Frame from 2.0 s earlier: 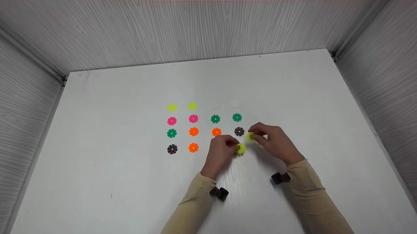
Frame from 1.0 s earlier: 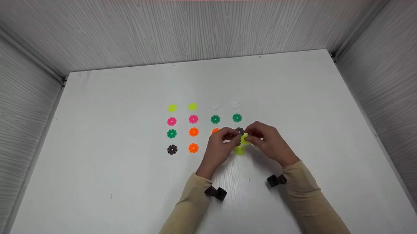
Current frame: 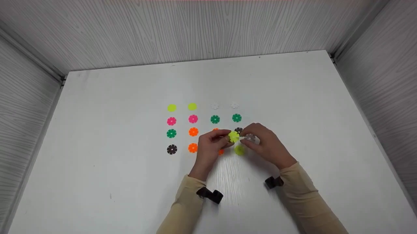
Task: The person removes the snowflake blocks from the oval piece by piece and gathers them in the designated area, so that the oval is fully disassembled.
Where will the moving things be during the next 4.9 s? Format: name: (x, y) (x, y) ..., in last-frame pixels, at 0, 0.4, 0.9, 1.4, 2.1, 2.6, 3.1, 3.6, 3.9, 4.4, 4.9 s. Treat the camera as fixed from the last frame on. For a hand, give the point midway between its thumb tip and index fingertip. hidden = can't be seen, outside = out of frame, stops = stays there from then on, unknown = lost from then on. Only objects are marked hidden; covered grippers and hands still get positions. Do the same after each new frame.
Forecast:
yellow snowflake block: (234, 136) (234, 138) (233, 138) (209, 125) (170, 98) stops
left hand: (228, 132) (229, 133) (228, 133) (204, 119) (165, 94) (165, 94) (166, 94) (208, 107) (238, 128) (231, 127) (230, 133)
right hand: (238, 136) (238, 137) (237, 137) (247, 133) (247, 132) (247, 133) (247, 133) (245, 132) (242, 133) (241, 133) (239, 138)

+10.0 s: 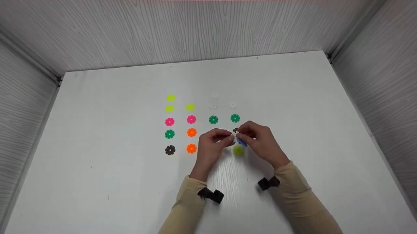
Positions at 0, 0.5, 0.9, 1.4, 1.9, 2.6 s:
white snowflake block: (235, 136) (228, 134) (230, 133) (229, 131) (228, 130) (216, 123)
blue snowflake block: (242, 142) (237, 135) (239, 133) (236, 132) (238, 130) (244, 122)
left hand: (230, 131) (223, 127) (225, 127) (224, 127) (223, 125) (212, 120)
right hand: (233, 131) (232, 131) (232, 132) (232, 131) (232, 131) (238, 122)

